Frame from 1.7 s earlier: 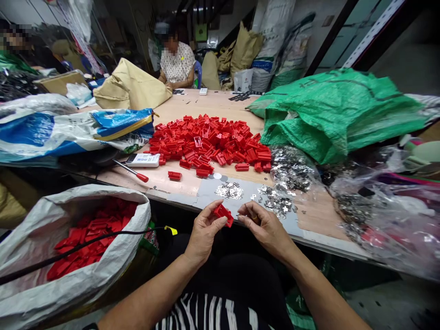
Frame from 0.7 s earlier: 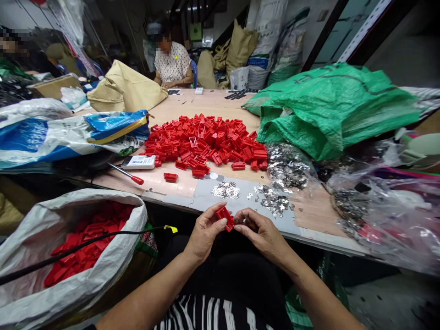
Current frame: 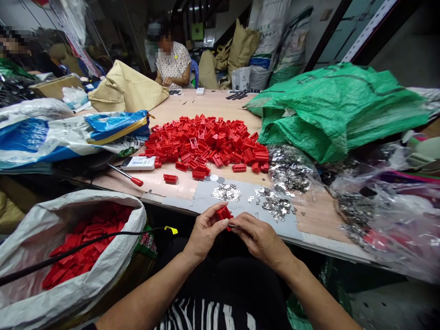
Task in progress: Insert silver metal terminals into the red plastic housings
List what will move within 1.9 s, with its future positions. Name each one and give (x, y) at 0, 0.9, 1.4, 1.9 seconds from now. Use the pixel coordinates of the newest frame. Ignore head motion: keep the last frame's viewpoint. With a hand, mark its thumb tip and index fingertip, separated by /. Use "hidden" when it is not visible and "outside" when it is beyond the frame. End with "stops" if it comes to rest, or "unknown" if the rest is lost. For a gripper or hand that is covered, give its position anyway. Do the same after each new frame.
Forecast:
small yellow-handled screwdriver: (245, 220) (244, 214) (238, 216) (233, 216)
right hand: (235, 228)/(225, 224) (245, 219)/(235, 209) (238, 217)/(231, 215) (238, 216)/(232, 217)

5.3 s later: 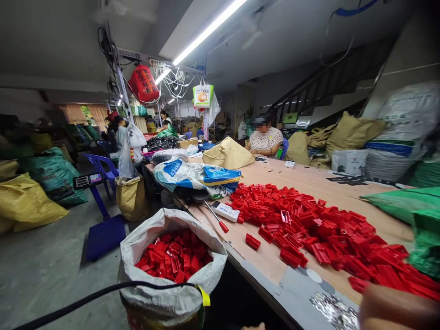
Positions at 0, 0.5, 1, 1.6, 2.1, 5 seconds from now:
red plastic housing: (289, 258) (289, 258) (289, 258) (283, 265) outside outside

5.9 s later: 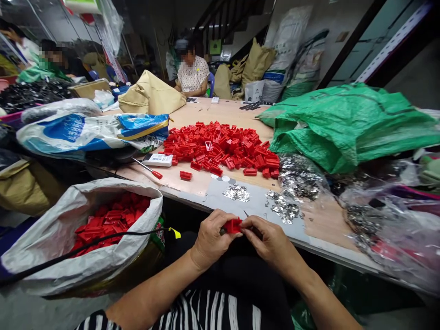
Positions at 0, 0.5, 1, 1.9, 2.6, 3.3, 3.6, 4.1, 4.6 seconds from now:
red plastic housing: (234, 225) (236, 226) (238, 235) (239, 233) (224, 214) (229, 217) (230, 222) (231, 226) (232, 227)
small yellow-handled screwdriver: (248, 217) (259, 215) (248, 221) hidden hidden (253, 211) (250, 215) (250, 218) (250, 220)
left hand: (241, 233)/(240, 219) (244, 234)/(239, 219) (247, 237)/(246, 226) (246, 243)/(241, 228) (229, 218)/(224, 203) (237, 224)/(233, 212) (238, 228)/(235, 215) (238, 230)/(237, 217) (238, 231)/(238, 218)
right hand: (245, 228)/(241, 230) (251, 223)/(247, 224) (243, 228)/(247, 235) (249, 236)/(242, 226) (252, 197)/(251, 198) (240, 208)/(241, 214) (238, 216)/(242, 222) (239, 217)/(244, 226) (237, 219)/(244, 229)

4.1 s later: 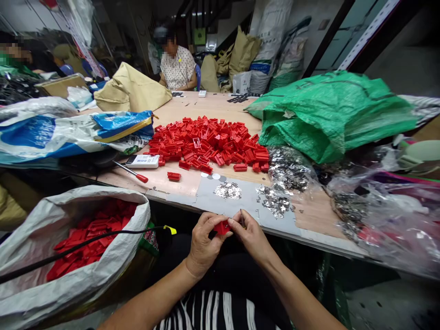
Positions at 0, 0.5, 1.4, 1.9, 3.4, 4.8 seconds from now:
red plastic housing: (222, 227) (222, 229) (220, 218) (219, 205) (216, 209) (203, 214)
small yellow-handled screwdriver: (241, 217) (241, 219) (242, 216) (233, 212) (236, 212) hidden
left hand: (229, 231)/(228, 218) (229, 232)/(228, 219) (225, 224)/(224, 207) (222, 211)/(227, 195) (222, 209)/(218, 202) (197, 205)/(206, 208)
right hand: (229, 218)/(235, 225) (228, 220)/(235, 229) (239, 217)/(232, 213) (233, 214)/(229, 213) (235, 215)/(227, 204) (207, 208)/(206, 214)

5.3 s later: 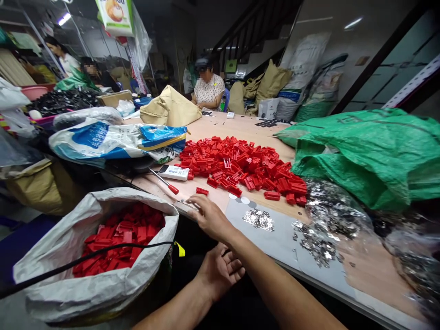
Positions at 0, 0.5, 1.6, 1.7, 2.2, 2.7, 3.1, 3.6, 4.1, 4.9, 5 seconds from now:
red plastic housing: (202, 192) (204, 194) (252, 252) (252, 253) (253, 262) (256, 274) (256, 273) (257, 278) (255, 274) (266, 271) (265, 271)
small yellow-handled screwdriver: hidden hidden hidden hidden (305, 252) hidden hidden hidden (293, 270) stops
silver metal terminal: hidden hidden hidden (297, 234) (286, 252) (268, 261) (268, 265) (267, 270) hidden hidden hidden
right hand: (189, 212)/(184, 202) (206, 204)/(202, 201) (298, 238)/(298, 239) (301, 238)/(300, 239) (293, 253)/(289, 253) (275, 267)/(270, 263) (274, 275)/(269, 274) (271, 275)/(263, 276) (279, 273)/(271, 271) (274, 269)/(281, 273) (275, 269)/(280, 272)

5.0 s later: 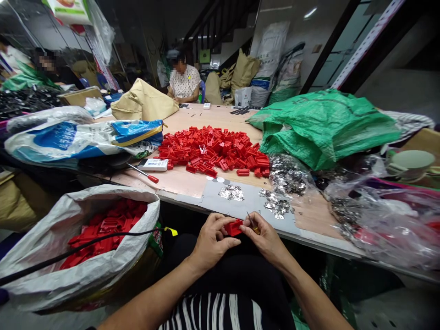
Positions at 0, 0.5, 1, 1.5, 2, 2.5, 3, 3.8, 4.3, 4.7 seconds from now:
red plastic housing: (233, 227) (233, 232) (233, 235) (223, 226) (222, 226) (224, 225) (226, 206) (229, 216) (224, 203) (224, 205)
small yellow-handled screwdriver: (252, 222) (249, 228) (249, 231) (247, 188) (240, 185) (246, 186) (249, 200) (244, 217) (243, 212) (234, 211)
silver metal terminal: hidden hidden hidden hidden hidden (240, 191) (240, 201) hidden hidden hidden
left hand: (238, 237)/(236, 220) (237, 238)/(240, 226) (235, 240)/(236, 229) (222, 223)/(225, 213) (222, 221)/(224, 214) (225, 221)/(225, 214) (227, 205)/(225, 195) (231, 214)/(230, 202) (230, 212)/(228, 199) (229, 211)/(232, 197)
right hand: (240, 224)/(246, 226) (239, 231)/(237, 223) (242, 240)/(238, 229) (245, 193)/(243, 193) (239, 191)/(238, 192) (244, 190)/(243, 191) (241, 202)/(240, 202) (235, 224)/(236, 220) (242, 212)/(237, 206) (238, 211)/(232, 210)

